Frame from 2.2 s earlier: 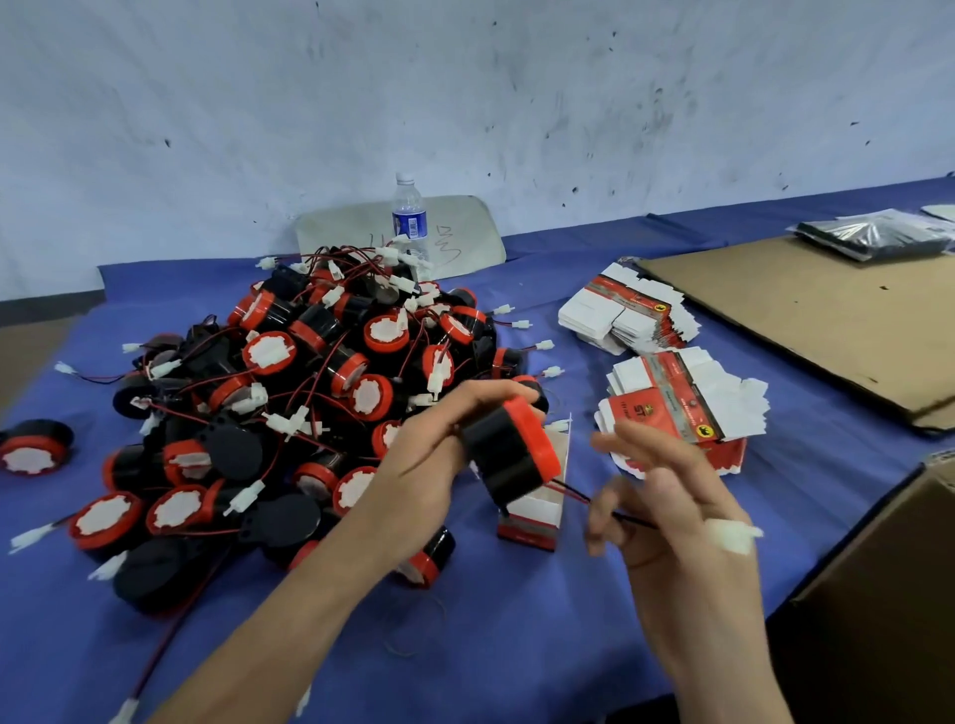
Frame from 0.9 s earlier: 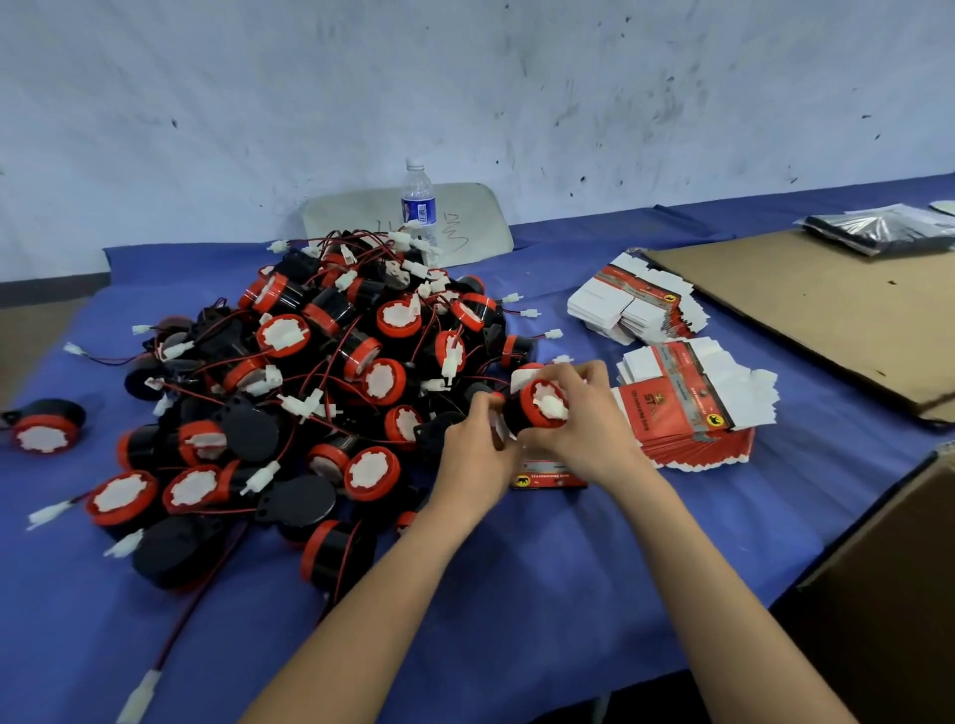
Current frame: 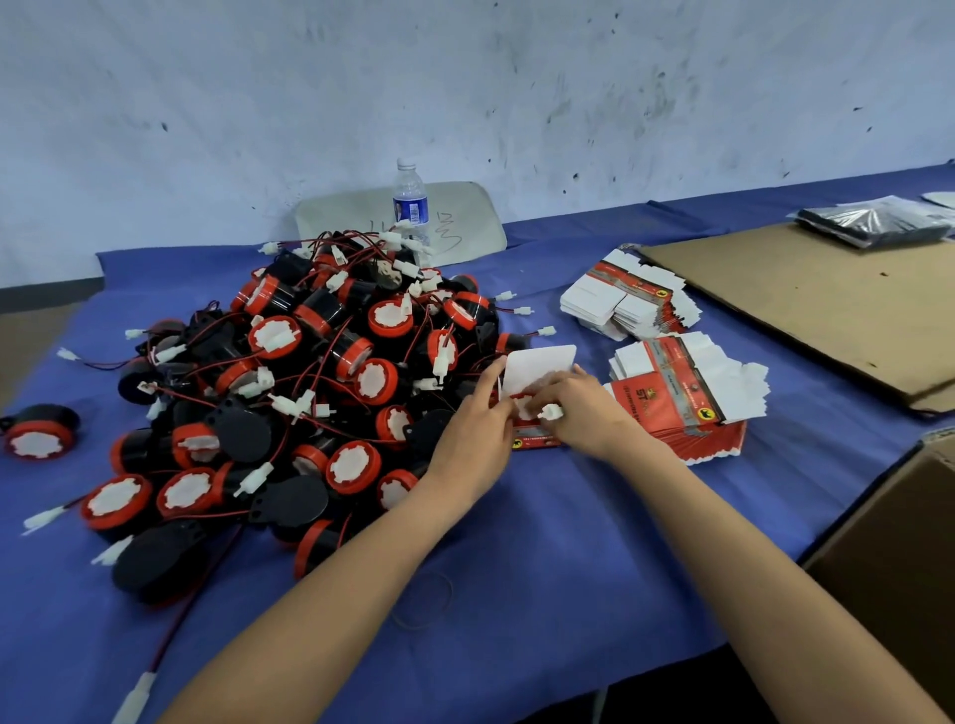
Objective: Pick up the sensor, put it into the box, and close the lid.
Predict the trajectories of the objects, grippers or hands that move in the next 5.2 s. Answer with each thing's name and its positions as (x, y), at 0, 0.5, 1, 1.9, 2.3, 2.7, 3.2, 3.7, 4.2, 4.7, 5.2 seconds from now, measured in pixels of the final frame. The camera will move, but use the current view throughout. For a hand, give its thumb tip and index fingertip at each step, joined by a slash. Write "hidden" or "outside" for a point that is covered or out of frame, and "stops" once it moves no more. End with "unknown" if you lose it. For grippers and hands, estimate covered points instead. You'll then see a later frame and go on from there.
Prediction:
small red and white packaging box: (536, 417) (545, 411) (544, 403) (528, 395) (530, 398) (536, 394) stops
left hand: (507, 413)/(512, 409) (517, 430)/(531, 393) (537, 450)/(567, 389) (541, 449)/(552, 401) (535, 443)/(548, 418) (534, 451)/(544, 385) (543, 429)/(548, 389) (531, 448)/(535, 391) (539, 457)/(547, 393) (542, 442)/(546, 391) (534, 440)/(540, 392)
right hand: (536, 409)/(518, 400) (574, 361)/(582, 335) (588, 357)/(599, 344) (562, 384)/(570, 388) (563, 388)/(569, 399) (560, 419)/(564, 417) (555, 438)/(556, 393) (551, 401)/(560, 380) (600, 379)/(596, 361) (572, 406)/(561, 378) (558, 408)/(549, 395)

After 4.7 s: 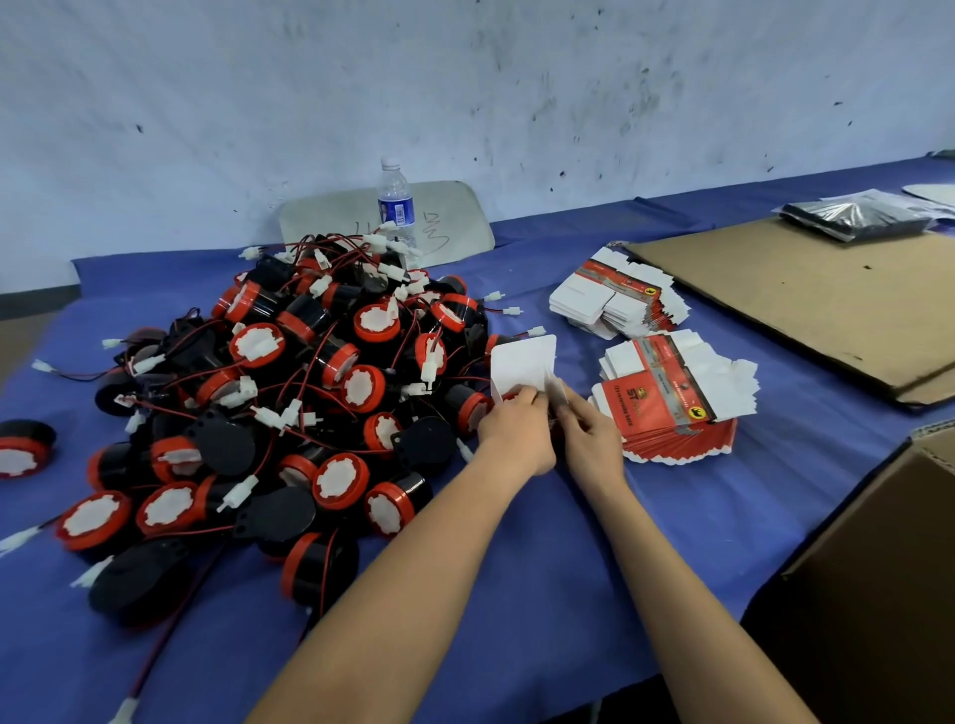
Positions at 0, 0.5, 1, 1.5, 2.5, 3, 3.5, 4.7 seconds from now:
small red and white packaging box: (530, 394) (523, 401) (526, 405) (557, 440) (539, 443) (539, 441) (542, 440) (554, 441)
left hand: (533, 445)/(536, 393) (525, 443)/(530, 394) (529, 450)/(539, 406) (568, 466)/(560, 441) (503, 440)/(500, 436) (505, 436)/(511, 420) (512, 431)/(512, 432) (549, 475)/(533, 408)
right hand: (563, 407)/(552, 379) (549, 410)/(540, 397) (553, 417)/(540, 408) (545, 382)/(529, 400) (538, 441)/(526, 413) (538, 445)/(526, 417) (544, 443)/(527, 420) (567, 414)/(560, 414)

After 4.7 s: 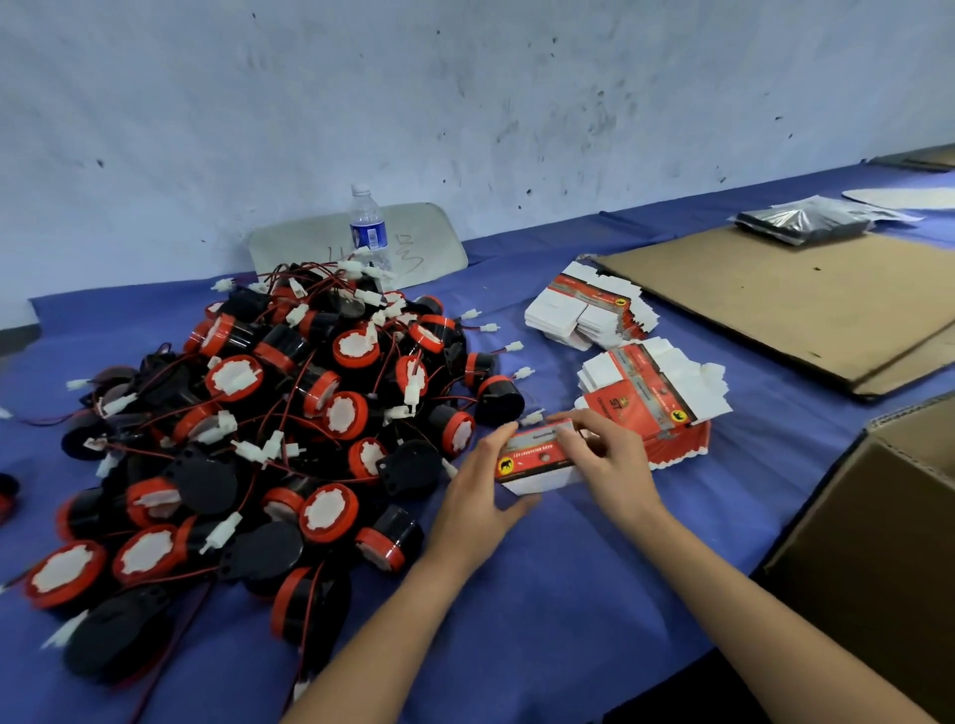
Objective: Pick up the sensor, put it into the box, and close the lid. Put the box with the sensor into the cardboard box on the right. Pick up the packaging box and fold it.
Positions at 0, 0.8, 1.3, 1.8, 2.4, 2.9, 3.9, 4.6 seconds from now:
small red and white packaging box: (539, 455) (522, 476) hidden hidden hidden hidden hidden hidden
small red and white packaging box: (654, 388) (654, 388) (654, 388) (654, 388) (632, 398) (663, 332) (509, 442) (519, 437)
left hand: (536, 489)/(516, 423) (555, 503)/(528, 453) (493, 470)/(487, 434) (493, 474)/(503, 452) (487, 476)/(506, 471) (488, 476)/(509, 475) (475, 451)/(495, 430) (501, 452)/(498, 436)
right hand: (550, 428)/(543, 428) (542, 415)/(546, 459) unknown

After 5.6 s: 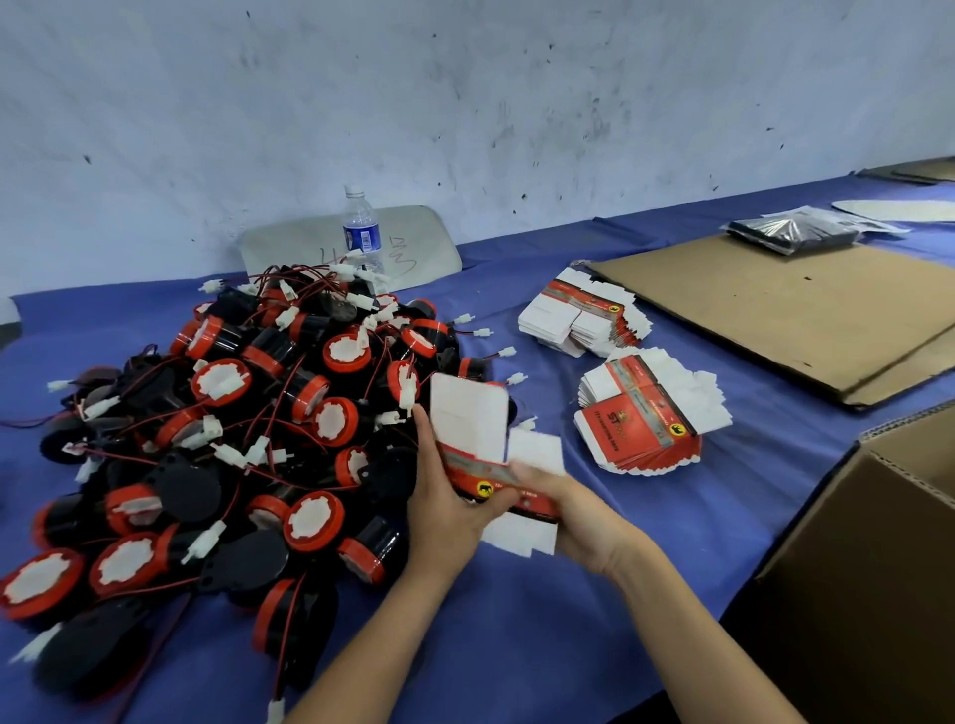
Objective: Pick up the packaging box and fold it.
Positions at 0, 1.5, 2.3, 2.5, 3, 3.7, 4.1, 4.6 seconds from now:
left hand: (519, 481)/(414, 399) (486, 468)/(472, 421) (466, 479)/(466, 439) (454, 456)/(468, 432) (530, 499)/(516, 417) (494, 458)/(478, 417) (539, 532)/(483, 388) (543, 544)/(488, 392)
right hand: (497, 467)/(477, 464) (593, 434)/(519, 431) (518, 473)/(507, 448) (508, 462)/(513, 415) (530, 450)/(514, 427) (529, 429)/(500, 441) (497, 459)/(486, 426) (497, 461)/(491, 414)

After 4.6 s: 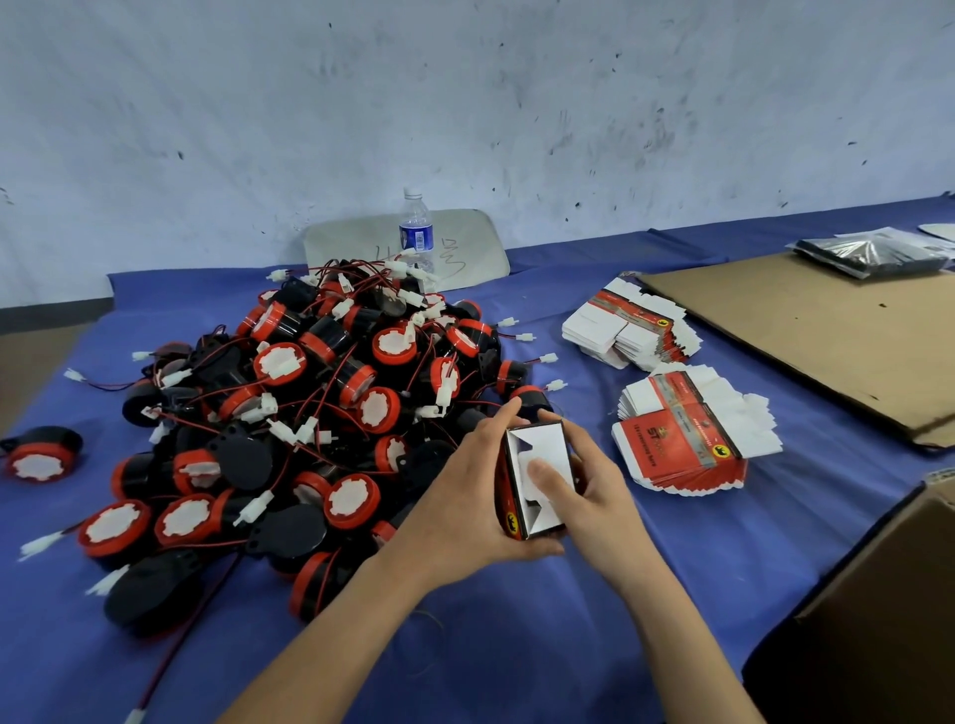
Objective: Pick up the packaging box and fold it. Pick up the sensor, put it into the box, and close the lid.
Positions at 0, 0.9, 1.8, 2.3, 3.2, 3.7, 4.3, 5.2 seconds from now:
small red and white packaging box: (536, 481) (561, 448) (552, 488) (552, 488) (537, 466) (546, 470) (544, 468) (540, 449)
black and red wired sensor: (428, 463) (431, 463) (509, 385) (564, 432) (538, 462) (527, 475) (525, 472) (524, 467)
left hand: (571, 549)/(528, 394) (451, 479)/(427, 399) (536, 442)/(493, 347) (583, 478)/(547, 400) (533, 503)/(551, 446) (542, 499)/(538, 490) (539, 504)/(535, 497) (578, 521)/(576, 483)
right hand: (531, 463)/(529, 416) (547, 502)/(503, 418) (639, 382)/(630, 333) (533, 465)/(571, 391) (542, 488)/(523, 479) (595, 443)/(603, 416) (596, 476)/(612, 498) (607, 433)/(598, 426)

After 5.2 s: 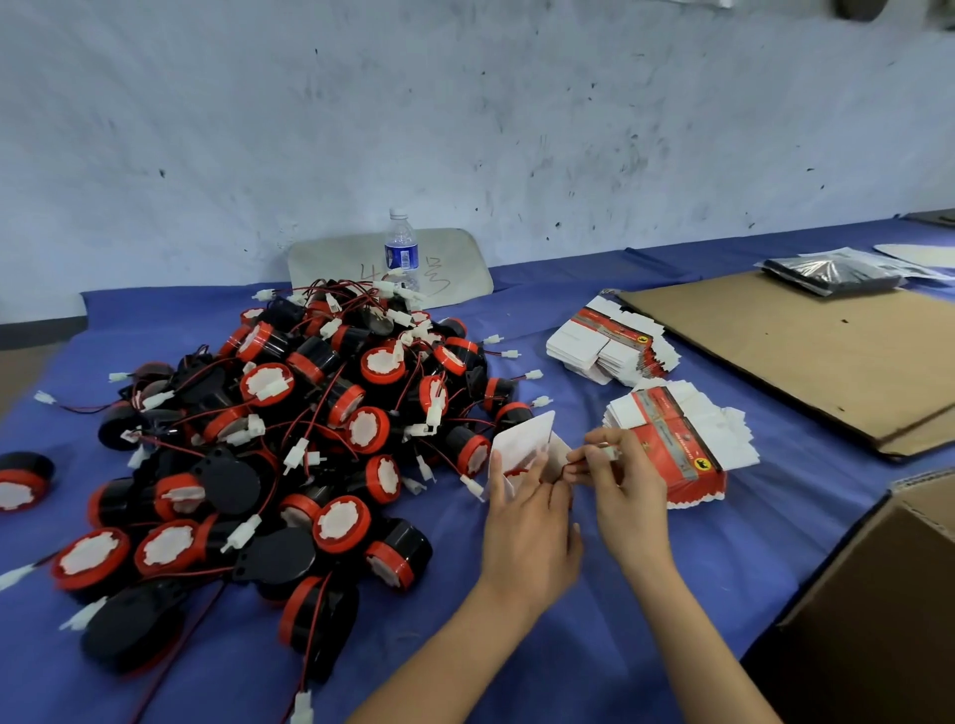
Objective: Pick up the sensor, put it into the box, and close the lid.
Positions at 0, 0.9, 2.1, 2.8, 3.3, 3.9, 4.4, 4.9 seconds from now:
small red and white packaging box: (530, 466) (527, 494) (538, 523) (527, 456) (545, 461) (532, 478) (535, 489) (526, 492)
left hand: (567, 537)/(564, 498) (547, 421)/(560, 397) (543, 467)/(538, 486) (570, 491)/(550, 483) (539, 462)/(543, 443) (530, 529)/(538, 470) (531, 511)/(535, 485) (506, 516)/(530, 485)
right hand: (594, 449)/(586, 442) (589, 450)/(570, 445) (569, 478)/(559, 476) (563, 464)/(573, 455) (556, 509)/(545, 493) (547, 519)/(545, 469) (572, 421)/(561, 421) (523, 455)/(513, 448)

